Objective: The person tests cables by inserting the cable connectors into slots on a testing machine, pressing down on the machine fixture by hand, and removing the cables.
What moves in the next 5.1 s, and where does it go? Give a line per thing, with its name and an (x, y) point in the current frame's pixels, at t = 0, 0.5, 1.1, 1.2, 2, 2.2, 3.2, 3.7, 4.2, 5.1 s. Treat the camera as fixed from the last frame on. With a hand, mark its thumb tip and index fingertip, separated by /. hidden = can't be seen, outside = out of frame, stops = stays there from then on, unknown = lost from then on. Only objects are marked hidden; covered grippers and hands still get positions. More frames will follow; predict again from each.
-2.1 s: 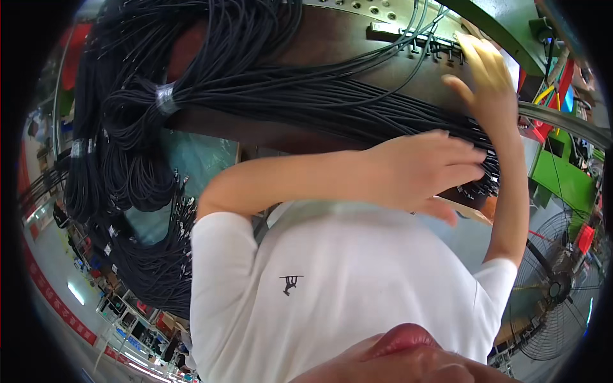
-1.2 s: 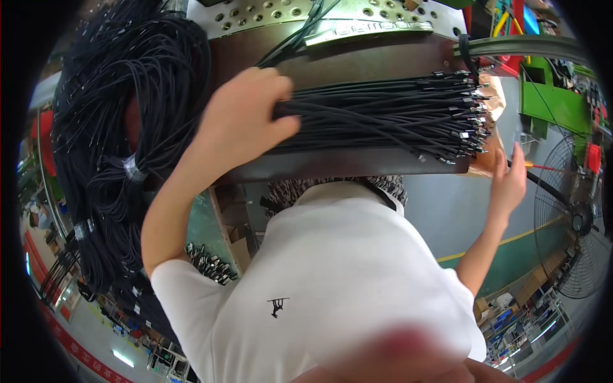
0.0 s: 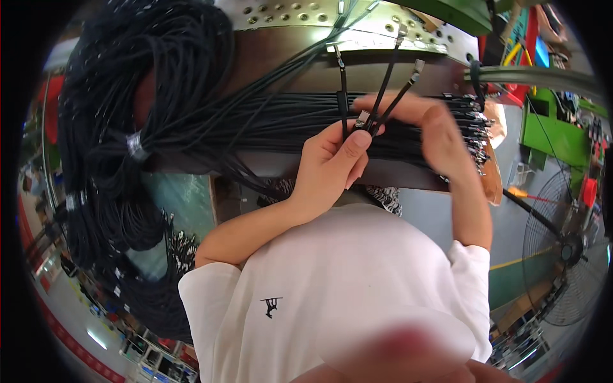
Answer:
slotted metal fixture bar: (383, 46) (364, 83) (363, 75) (362, 77) (363, 83) (364, 83) (375, 84) (369, 85) (369, 84) (377, 88)
bunch of black cables: (297, 62) (297, 62) (297, 62) (297, 62) (297, 62) (297, 62) (297, 62) (297, 62) (297, 62) (342, 45)
bunch of black cables: (359, 129) (353, 141) (352, 141) (352, 140) (369, 127) (374, 127) (407, 113) (387, 137) (408, 139) (392, 142)
left hand: (366, 131)/(378, 138) (344, 139)/(363, 143) (336, 138)/(356, 147) (335, 138)/(355, 147) (336, 112)/(363, 125) (336, 112)/(366, 127) (427, 158)/(433, 129) (372, 147)/(388, 158) (421, 137)/(418, 172) outside/(380, 9)
right hand: (393, 105)/(372, 90) (382, 91)/(381, 73) (363, 77)/(359, 68) (362, 78)/(358, 70) (377, 84)/(383, 79) (378, 86)/(383, 82) (434, 79)/(425, 60) (410, 92)/(401, 86) (431, 89)/(429, 80) (423, 19)/(420, 5)

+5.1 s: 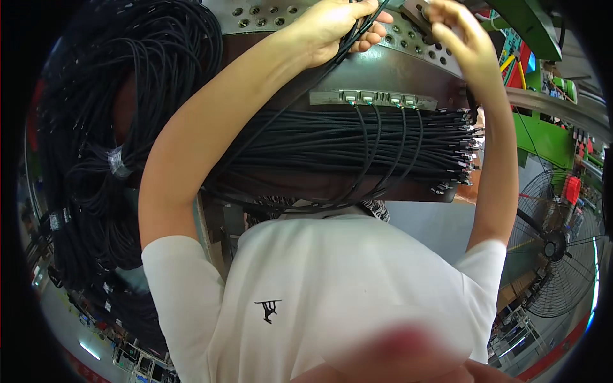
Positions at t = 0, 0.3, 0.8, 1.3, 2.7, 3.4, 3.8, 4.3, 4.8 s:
slotted metal fixture bar: (374, 99) (374, 99) (374, 99) (362, 92) hidden hidden hidden hidden hidden
slotted metal fixture bar: hidden hidden (353, 17) (353, 46) stops
bunch of black cables: (340, 53) (345, 40) (136, 160) hidden hidden hidden hidden hidden hidden
bunch of black cables: (388, 153) (388, 153) (388, 153) (373, 151) (361, 49) (303, 83) stops
black plastic comb-shaped runner: hidden hidden (349, 28) (356, 64) stops
left hand: outside/(386, 19) outside/(375, 12) (102, 81)/(111, 108) (322, 118)/(335, 134) outside (241, 191)/(239, 177) (240, 178)/(240, 163) (253, 182)/(249, 169) (346, 175)/(353, 104)
right hand: (430, 33)/(427, 17) outside (380, 32)/(380, 23) (388, 98)/(385, 86) outside (431, 196)/(452, 183) (416, 189)/(426, 177) (421, 194)/(427, 182) (396, 75)/(417, 32)

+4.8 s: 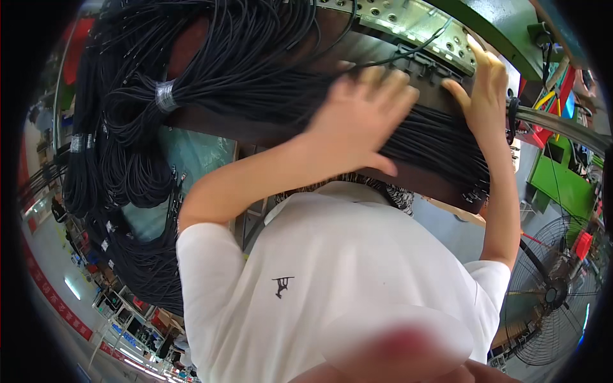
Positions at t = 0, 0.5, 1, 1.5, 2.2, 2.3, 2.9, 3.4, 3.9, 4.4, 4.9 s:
slotted metal fixture bar: (412, 44) (412, 44) (382, 19) (428, 99) (428, 99) (428, 99) (428, 99) (428, 99) (419, 94) (420, 94) (423, 97)
bunch of black cables: hidden (305, 78) (470, 159) (431, 163) (406, 139) (404, 141) (393, 142) (399, 149) (387, 134) (396, 134) (403, 137)
left hand: (387, 157)/(407, 91) (306, 88)/(315, 69) (462, 177)/(448, 162) (438, 170)/(439, 177) (414, 115)/(425, 142) (409, 119)/(417, 146) (398, 113)/(408, 142) (400, 132)/(407, 164) (381, 111)/(404, 138) (400, 117)/(416, 147) (388, 98)/(413, 102)
right hand: (447, 77)/(472, 42) (549, 173)/(557, 157) (413, 19)/(417, 18) (521, 89)/(480, 60) (423, 130)/(429, 117) (421, 128)/(427, 116) (408, 120)/(416, 112) (423, 114)/(426, 110) (421, 98)/(411, 92) (428, 101)/(424, 88) (441, 112)/(433, 101)

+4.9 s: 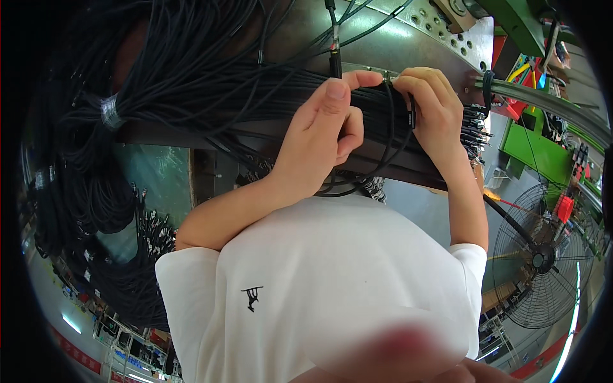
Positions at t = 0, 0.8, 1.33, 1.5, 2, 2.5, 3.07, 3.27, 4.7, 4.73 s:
slotted metal fixture bar: (388, 78) (407, 85) (407, 85) (407, 85) (394, 79) (392, 75) (410, 79) (433, 88) (418, 84) (418, 84)
bunch of black cables: (316, 43) (316, 43) (316, 43) (316, 43) (316, 43) (316, 43) (316, 43) (316, 43) (393, 41) (399, 46)
bunch of black cables: (369, 124) (394, 119) (377, 123) (373, 128) (385, 136) (394, 135) (432, 126) (427, 145) (414, 138) (414, 138)
left hand: (348, 83)/(377, 85) (401, 118)/(403, 138) (390, 88)/(419, 127) (379, 57)/(421, 97) (350, 37)/(380, 60) (404, 95)/(416, 124) (410, 158)/(413, 148) (430, 104)/(436, 73) (403, 3)/(415, 31) (406, 13)/(413, 39)
right hand: (408, 93)/(400, 81) (415, 113)/(407, 85) (447, 72)/(443, 53) (467, 76)/(466, 54) (416, 89)/(430, 85) (418, 92)/(422, 78) (465, 137)/(470, 133) (444, 96)/(446, 89) outside outside

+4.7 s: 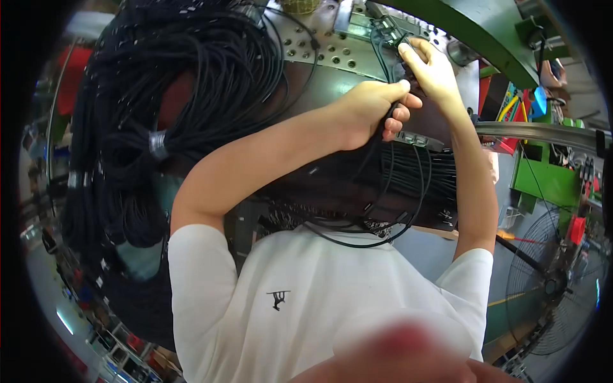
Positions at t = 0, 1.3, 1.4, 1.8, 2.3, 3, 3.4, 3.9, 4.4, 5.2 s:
slotted metal fixture bar: (393, 34) (381, 90) stops
bunch of black cables: (404, 182) (363, 71) (375, 78) (381, 79) (380, 81) (379, 80) (377, 82) (369, 84) stops
left hand: (393, 79)/(401, 100) (386, 11)/(393, 22) (381, 19)/(386, 28) (376, 19)/(379, 16) (369, 20)/(367, 11) (369, 25)/(362, 7) (371, 25)/(362, 5) (301, 98)/(302, 69) (266, 188)/(265, 181) (297, 166)/(286, 150)
right hand: (403, 44)/(406, 41) (411, 9)/outside (417, 16)/(409, 1) (423, 43)/(417, 24) (413, 42)/(414, 28) (412, 42)/(424, 29) (419, 44)/(423, 33) (468, 123)/(482, 101) (409, 198)/(417, 183) (412, 171)/(426, 159)

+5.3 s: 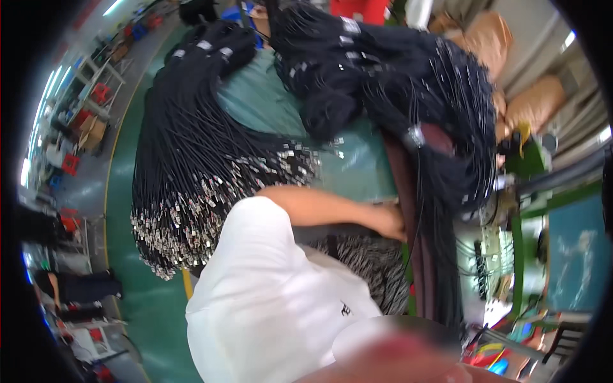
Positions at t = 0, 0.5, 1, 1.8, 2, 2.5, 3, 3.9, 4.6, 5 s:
bunch of black cables: (474, 263) hidden hidden (461, 254) (478, 266) (476, 205) (484, 191) hidden hidden hidden
left hand: (406, 245)/(401, 230) (356, 255)/(358, 239) (354, 251)/(359, 238) (443, 293)/(455, 281) (462, 301)/(475, 285) (469, 211)/(465, 203) (489, 188)/(487, 189) outside outside (417, 60)/(425, 38)
right hand: (415, 331)/(425, 336) (386, 313)/(404, 308) (413, 323)/(422, 323) (453, 308)/(476, 309) (451, 307)/(472, 311) (449, 315)/(467, 318) (437, 320)/(458, 325) (455, 307)/(473, 312) (455, 308)/(474, 310) (450, 309)/(468, 313)

